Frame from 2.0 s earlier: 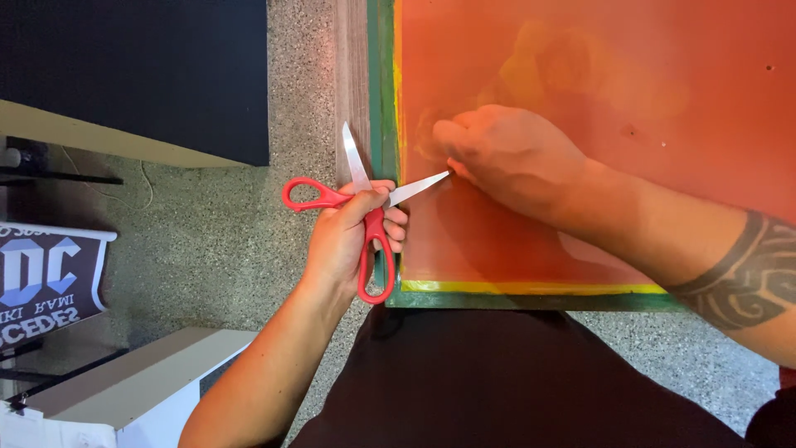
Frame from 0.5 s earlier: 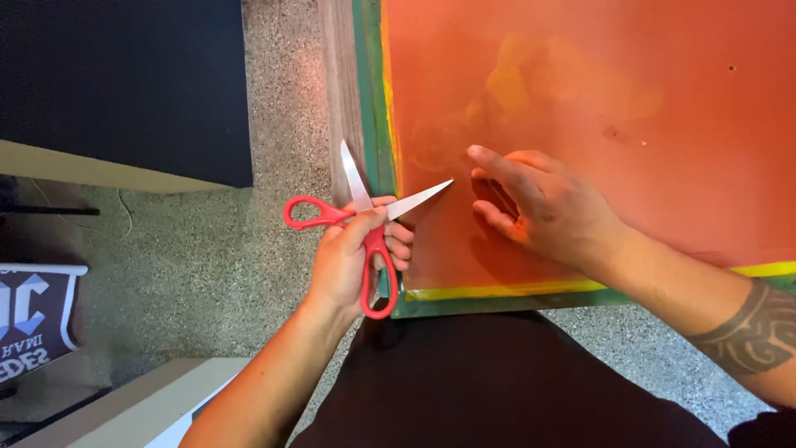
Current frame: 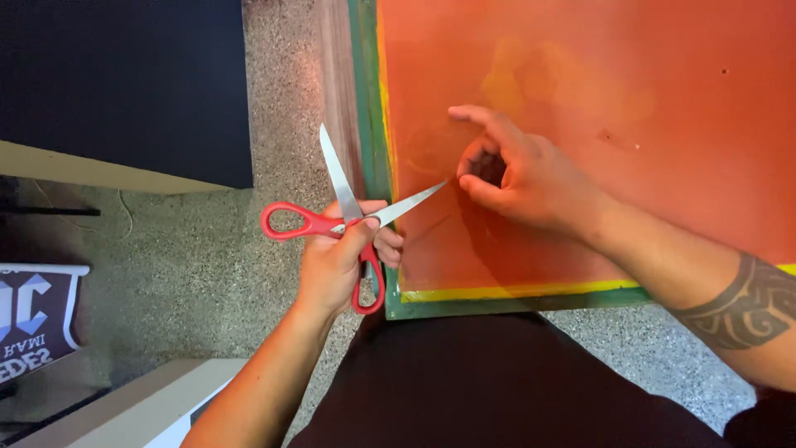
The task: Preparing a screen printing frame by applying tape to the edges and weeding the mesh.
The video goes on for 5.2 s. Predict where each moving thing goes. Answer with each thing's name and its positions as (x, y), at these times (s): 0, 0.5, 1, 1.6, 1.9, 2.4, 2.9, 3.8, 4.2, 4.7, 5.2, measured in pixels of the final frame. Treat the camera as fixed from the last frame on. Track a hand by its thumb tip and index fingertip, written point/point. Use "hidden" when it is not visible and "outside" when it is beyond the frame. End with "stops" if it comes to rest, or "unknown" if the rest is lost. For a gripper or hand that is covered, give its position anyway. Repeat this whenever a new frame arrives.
red-handled scissors: (358, 225) (361, 230) (363, 234) (348, 230) (357, 227) (365, 208) (363, 210) (365, 213) (363, 214) (359, 207) (358, 205)
left hand: (374, 222)/(380, 210) (378, 228)/(384, 209) (384, 231)/(391, 211) (366, 222)/(370, 200) (376, 221)/(382, 202) (383, 205)/(393, 188) (382, 206)/(392, 191) (384, 210)/(393, 193) (383, 211)/(392, 195) (377, 205)/(387, 189) (375, 201)/(385, 187)
right hand: (466, 187)/(448, 122) (460, 194)/(458, 111) (456, 195)/(448, 119) (448, 178)/(441, 113) (449, 178)/(450, 130) (464, 183)/(477, 158) (464, 182)/(478, 155) (456, 187)/(469, 157) (450, 184)/(465, 156) (472, 195)/(480, 163) (468, 194)/(452, 164)

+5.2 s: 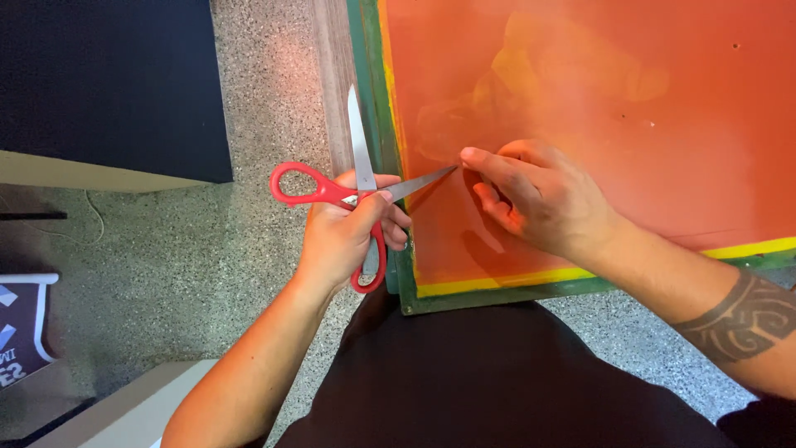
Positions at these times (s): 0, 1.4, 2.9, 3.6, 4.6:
red-handled scissors: (367, 199) (365, 203) (451, 188) (452, 176) (446, 247)
left hand: (386, 195)/(393, 178) (386, 195)/(391, 180) (473, 168)/(476, 184) (467, 160)/(479, 171) (491, 248)/(497, 241)
right hand: (484, 183)/(470, 152) (465, 202)/(436, 160) (600, 252)/(672, 188) (592, 242)/(618, 190) (592, 244)/(590, 233)

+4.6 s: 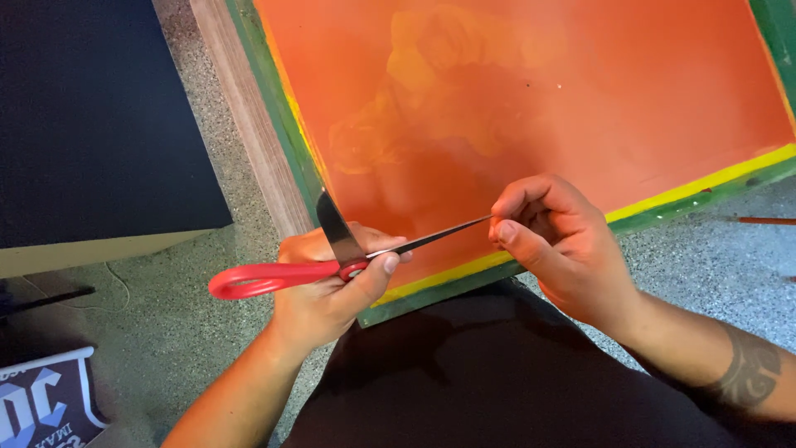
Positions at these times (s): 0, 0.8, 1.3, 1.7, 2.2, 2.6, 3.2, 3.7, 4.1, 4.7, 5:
red-handled scissors: (352, 265) (310, 242) (313, 200) (317, 187) (332, 204) (366, 254) outside (484, 417) outside outside outside
left hand: (394, 256)/(405, 246) (341, 231)/(348, 247) (341, 216)/(349, 232) (346, 220)/(360, 244) (359, 235)/(376, 252) (380, 266)/(386, 259) (407, 428)/(428, 376) (457, 408)/(451, 353) outside/(605, 408) unknown
right hand: (504, 227)/(502, 216) (480, 233)/(476, 218) (447, 215)/(442, 184) (454, 183)/(452, 171) (463, 188)/(458, 183) (477, 191)/(482, 199) (597, 281)/(592, 273) outside/(792, 394) outside outside outside

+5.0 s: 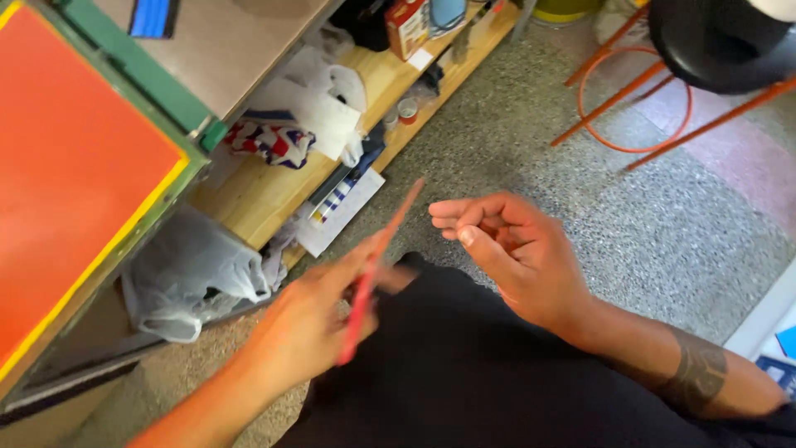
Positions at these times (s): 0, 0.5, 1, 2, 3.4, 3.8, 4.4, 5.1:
red-handled scissors: (371, 271) (398, 269) (393, 273) (275, 139) (236, 37) stops
left hand: (363, 320)/(379, 236) (380, 316)/(417, 222) (379, 315)/(409, 224) (277, 197)/(268, 125) unknown
right hand: (466, 233)/(461, 231) (453, 242)/(452, 236) (446, 242)/(442, 238) (465, 171)/(462, 135) outside outside outside outside

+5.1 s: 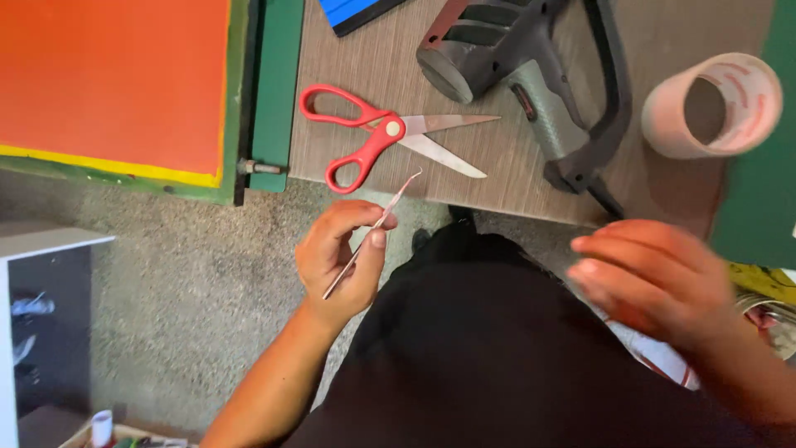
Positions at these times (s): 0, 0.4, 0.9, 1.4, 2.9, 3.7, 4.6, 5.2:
red-handled scissors: (392, 128) (392, 128) (392, 128) (392, 128) (415, 239) (431, 240) (388, 137) (387, 133)
metal weeding hook: (371, 234) (404, 223) (417, 204) (385, 181) (317, 257) (330, 266) (349, 174) (388, 204)
left hand: (378, 231)/(385, 224) (416, 223)/(410, 217) (427, 195)/(427, 197) (394, 188)/(394, 189) (362, 254)/(307, 286) (374, 254)/(325, 285) (351, 196)/(370, 155) (403, 194)/(406, 191)
right hand: (580, 282)/(589, 268) (633, 278)/(629, 227) (633, 283)/(639, 238) (652, 281)/(654, 315) (529, 259)/(602, 95) (547, 239)/(647, 91) (507, 205)/(520, 168) (472, 213)/(474, 150)

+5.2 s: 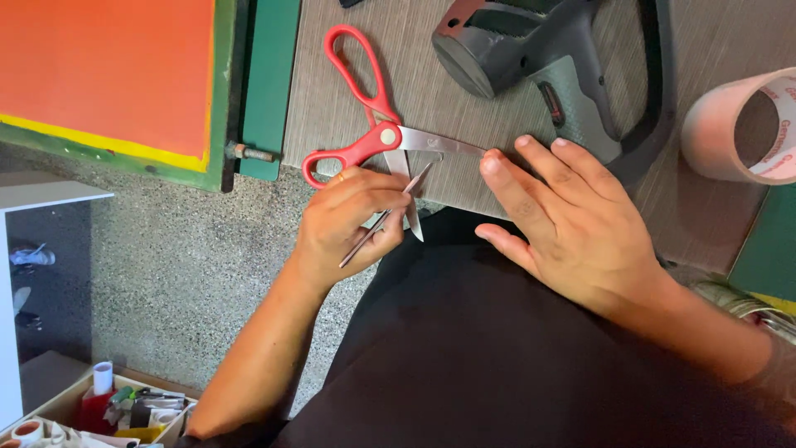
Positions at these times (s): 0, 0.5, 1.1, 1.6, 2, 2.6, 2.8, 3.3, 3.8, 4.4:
metal weeding hook: (386, 215) (387, 209) (385, 212) (383, 223) (406, 220) (406, 222) (404, 223) (407, 216) (403, 224) (410, 223)
left hand: (403, 205)/(406, 203) (406, 197)/(410, 194) (404, 201)/(409, 202) (399, 213)/(408, 213) (423, 216)/(427, 203) (419, 214)/(424, 209) (417, 216)/(424, 209) (418, 211)/(426, 202) (417, 213)/(423, 209) (420, 224)/(427, 211)
right hand: (478, 225)/(487, 162) (476, 225)/(490, 161) (477, 225)/(494, 159) (478, 223)/(496, 157) (475, 227)/(499, 155) (475, 227)/(500, 152) (476, 227)/(501, 153) (476, 224)/(500, 154) (478, 163)/(467, 118) (450, 147)/(451, 87)

